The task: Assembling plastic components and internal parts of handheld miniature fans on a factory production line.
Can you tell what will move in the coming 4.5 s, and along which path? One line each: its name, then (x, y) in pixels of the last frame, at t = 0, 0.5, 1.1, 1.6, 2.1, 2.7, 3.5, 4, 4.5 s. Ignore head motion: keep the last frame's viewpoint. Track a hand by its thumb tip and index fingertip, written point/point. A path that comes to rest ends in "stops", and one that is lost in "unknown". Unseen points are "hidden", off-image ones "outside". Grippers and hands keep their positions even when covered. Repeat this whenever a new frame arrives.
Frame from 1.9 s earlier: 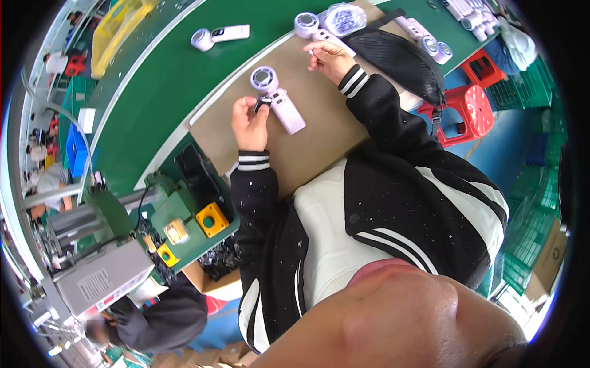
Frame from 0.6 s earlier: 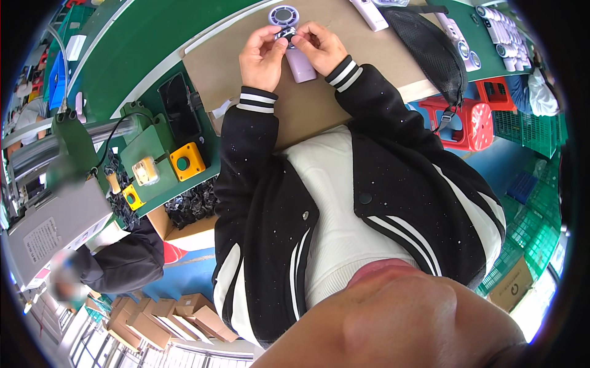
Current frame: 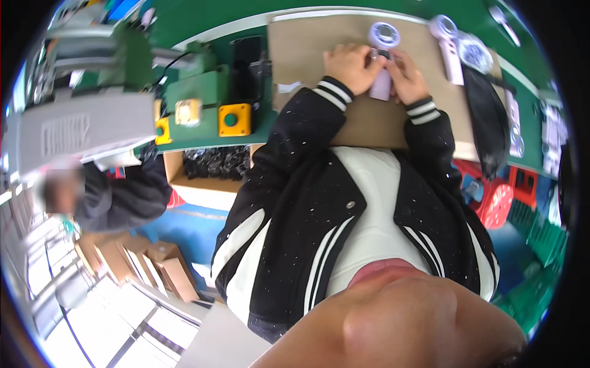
lilac handheld fan: (383, 61) (387, 38) (394, 29) (356, 18) (475, 18) stops
lilac handheld fan: (448, 49) (448, 49) (448, 49) (448, 49) (448, 49) (447, 46) (411, 62) stops
lilac-fan black cover piece: (381, 55) (390, 39) (378, 32) (366, 25) outside hidden hidden hidden hidden
small lilac button: hidden hidden hidden hidden hidden hidden hidden (444, 53) (425, 59)
left hand: (383, 62)/(369, 54) (380, 52)/(372, 32) (383, 50)/(377, 34) (347, 27)/(341, 20) (360, 45)/(329, 22) (442, 99)/(453, 74) (321, 63)/(322, 50) (265, 76)/(270, 55) (248, 55)/(250, 46)
right hand: (388, 63)/(389, 54) (392, 50)/(390, 33) (395, 41)/(390, 26) (367, 54)/(361, 45) outside (473, 50)/(473, 48) (486, 46)/(486, 45) (442, 53)/(440, 53) (428, 59)/(421, 53)

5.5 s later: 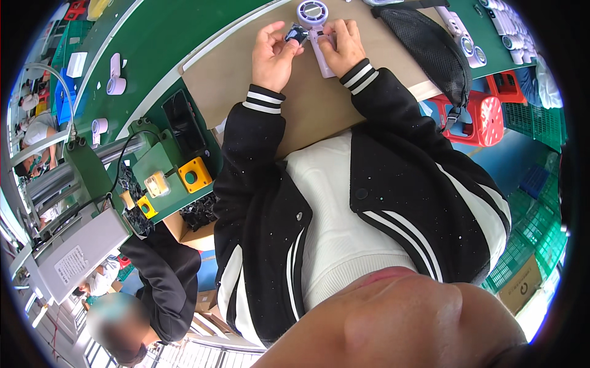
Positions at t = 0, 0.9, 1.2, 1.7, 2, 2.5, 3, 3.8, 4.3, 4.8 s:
lilac handheld fan: (319, 39) (325, 36) (323, 29) (288, 10) (276, 4) (202, 52) (184, 83) stops
lilac-fan black cover piece: (297, 35) (326, 26) (325, 20) (298, 8) (274, 15) (221, 40) hidden hidden hidden hidden
left hand: (296, 41)/(289, 33) (329, 37)/(315, 32) (329, 34)/(315, 22) (301, 23)/(283, 10) (292, 14)/(279, 9) (236, 48)/(208, 35) (222, 183)/(221, 184) (236, 163)/(228, 169) (237, 168)/(226, 166) (238, 171)/(225, 165)
right hand: (322, 40)/(328, 32) (332, 26)/(334, 23) (336, 23)/(329, 13) (313, 6)/(303, 0) (305, 1)/outside (261, 36)/(256, 28) outside outside outside outside

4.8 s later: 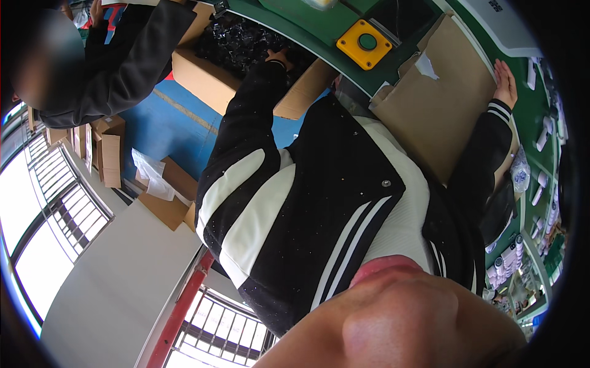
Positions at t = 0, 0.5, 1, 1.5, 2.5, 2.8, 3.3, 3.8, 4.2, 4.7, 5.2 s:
lilac handheld fan: (532, 74) (532, 74) (532, 74) (532, 74) (532, 74) (532, 74) (532, 74) (532, 74) (532, 74) (542, 92) (516, 180)
bunch of black plastic covers: hidden hidden hidden (288, 59) (284, 67) (269, 60) (280, 64) (448, 71) (444, 56) hidden hidden
left hand: (292, 66)/(289, 48) (295, 76)/(299, 57) (291, 88)/(297, 64) (288, 94)/(298, 66) (281, 79)/(286, 55) (274, 66)/(269, 47) (274, 87)/(276, 46) (432, 82)/(438, 52) (437, 48)/(456, 33) (510, 67)/(509, 37) (483, 99)/(492, 119)

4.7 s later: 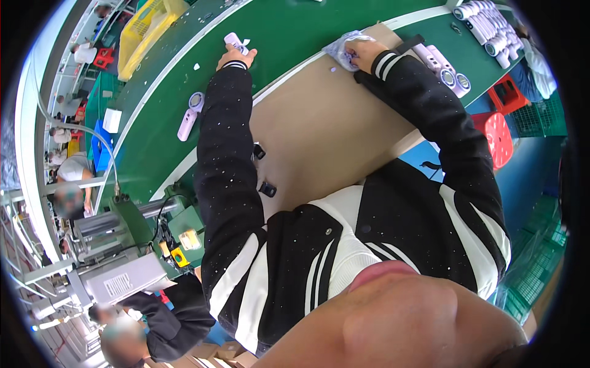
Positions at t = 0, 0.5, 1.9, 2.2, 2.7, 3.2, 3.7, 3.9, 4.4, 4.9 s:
lilac handheld fan: (237, 44) (303, 126) (303, 128) (299, 134) (301, 133) (301, 133) (302, 133) (302, 132) (304, 132) (292, 124)
lilac-fan black cover piece: hidden hidden (289, 133) (286, 133) (292, 126) (304, 124) (302, 124) (303, 125) (303, 124) (297, 123)
left hand: (256, 52)/(228, 48) (272, 121)/(290, 109) (285, 135)/(279, 123) (282, 138)/(276, 127) (289, 132)/(283, 129) (296, 133)/(287, 133) (297, 131)/(292, 126) (294, 131)/(291, 125) (303, 131)/(290, 127) (299, 131)/(285, 120)
right hand: (353, 59)/(350, 51) (356, 44)/(352, 41) (303, 130)/(301, 129) (301, 134)/(297, 126) (296, 125)/(299, 124) (306, 122)/(310, 118) (305, 123)/(312, 119) (307, 124)/(314, 122) (305, 120)/(306, 115) (303, 122)/(296, 112)

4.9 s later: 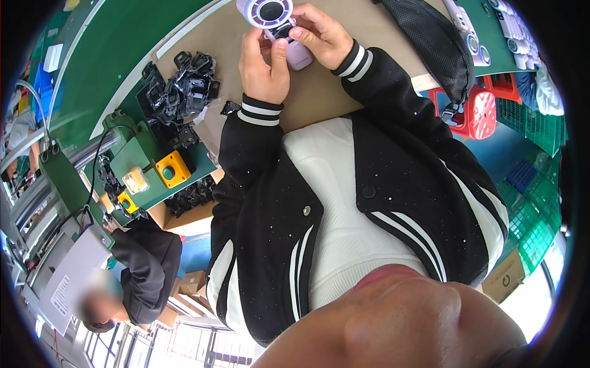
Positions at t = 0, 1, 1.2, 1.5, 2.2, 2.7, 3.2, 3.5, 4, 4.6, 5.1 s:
lilac handheld fan: (280, 30) (283, 5) (272, 12) (296, 7) (272, 25) (273, 63) hidden hidden hidden hidden hidden
lilac handheld fan: hidden hidden hidden hidden hidden hidden hidden hidden outside outside (314, 11)
lilac-fan black cover piece: (282, 31) hidden hidden hidden (287, 30) (288, 75) hidden hidden hidden hidden hidden
left hand: (286, 41)/(268, 25) (243, 29)/(234, 13) (242, 33)/(232, 17) (247, 25)/(239, 8) (239, 34)/(225, 17) (239, 39)/(206, 27) (240, 40)/(205, 27) (259, 45)/(239, 23) (275, 51)/(273, 31) (285, 54)/(283, 34) (255, 102)/(253, 81)
right hand: (296, 30)/(288, 16) (254, 21)/(247, 14) (252, 24)/(239, 14) (260, 14)/(247, 10) (250, 29)/(239, 8) (257, 58)/(261, 66) (236, 17)/outside outside outside outside (288, 40)/(276, 18)

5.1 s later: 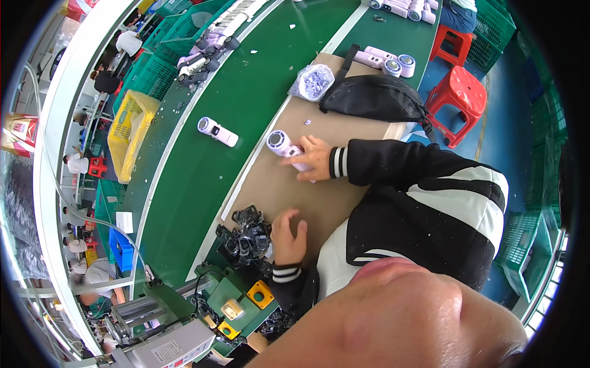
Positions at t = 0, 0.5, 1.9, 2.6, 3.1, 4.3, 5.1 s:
lilac-fan black cover piece: hidden hidden (260, 232) (303, 174) (284, 177) (278, 177) (289, 160)
small lilac button: hidden hidden hidden (314, 76) (292, 144) hidden hidden
left hand: (303, 225)/(294, 212) (289, 238)/(278, 221) (264, 219)/(259, 219) (301, 179)/(298, 178) (282, 184)/(280, 183) (275, 183)/(273, 181) (285, 162)/(269, 156)
right hand: (300, 174)/(284, 164) (330, 69)/(326, 68) (318, 84)/(313, 80) (317, 74)/(315, 72) (298, 144)/(293, 142) (294, 164)/(295, 150) (295, 154)/(295, 152)

